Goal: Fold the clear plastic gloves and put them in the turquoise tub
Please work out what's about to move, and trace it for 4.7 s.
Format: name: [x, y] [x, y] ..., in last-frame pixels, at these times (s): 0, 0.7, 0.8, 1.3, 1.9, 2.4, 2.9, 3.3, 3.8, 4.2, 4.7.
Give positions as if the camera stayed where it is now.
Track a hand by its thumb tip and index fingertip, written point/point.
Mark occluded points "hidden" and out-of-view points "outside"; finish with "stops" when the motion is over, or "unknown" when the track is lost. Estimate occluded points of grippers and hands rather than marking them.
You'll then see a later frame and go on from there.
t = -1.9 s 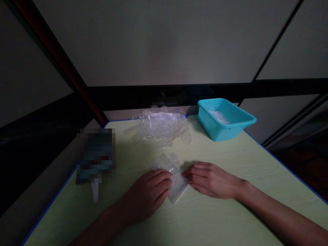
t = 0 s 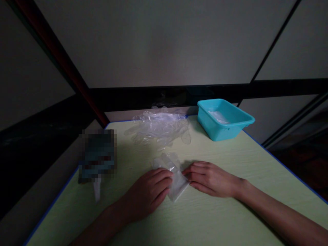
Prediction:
left hand: [169, 188]/[175, 187] [166, 189]/[175, 178] [170, 196]/[180, 181] [178, 218]/[188, 184] [174, 213]/[182, 179] [157, 173]/[161, 157] [169, 193]/[175, 171] [169, 195]/[175, 171] unknown
right hand: [190, 186]/[188, 185] [193, 183]/[188, 181] [194, 182]/[189, 181] [198, 187]/[188, 188] [198, 186]/[190, 190] [198, 187]/[191, 189] [193, 189]/[196, 190] [193, 188]/[196, 190] [192, 188]/[198, 189] stops

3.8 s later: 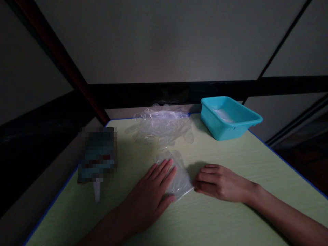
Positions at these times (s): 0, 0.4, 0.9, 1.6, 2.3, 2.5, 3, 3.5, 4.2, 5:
folded clear plastic glove: [175, 175] [175, 175] [175, 175] [176, 175] [178, 176] [181, 173] [181, 179] stops
right hand: [195, 190]/[201, 190] [195, 189]/[200, 188] [195, 187]/[200, 189] [195, 187]/[191, 186] [198, 183]/[195, 186] [199, 187]/[195, 188] [196, 186]/[197, 189] [193, 179]/[196, 182] [195, 182]/[187, 180] [194, 185]/[184, 179]

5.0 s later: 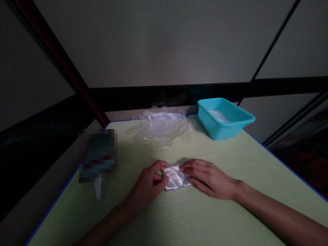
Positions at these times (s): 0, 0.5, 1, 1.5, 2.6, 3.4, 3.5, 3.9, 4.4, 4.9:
left hand: [169, 179]/[171, 170] [170, 179]/[170, 171] [169, 178]/[169, 170] [168, 177]/[168, 167] [166, 180]/[159, 158] [166, 178]/[161, 160] [165, 178]/[161, 161] [166, 177]/[161, 161] [170, 187]/[175, 172] [176, 198]/[178, 170]
right hand: [191, 182]/[181, 177] [190, 184]/[180, 177] [190, 184]/[180, 178] [190, 181]/[181, 176] [192, 179]/[183, 175] [193, 179]/[183, 175] [193, 179]/[183, 176] [189, 189]/[176, 177] stops

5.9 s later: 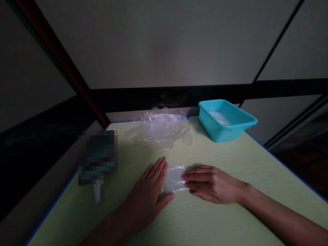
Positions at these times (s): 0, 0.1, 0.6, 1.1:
left hand: [170, 193]/[169, 165] [169, 190]/[168, 163] [180, 207]/[186, 175] [183, 211]/[189, 180]

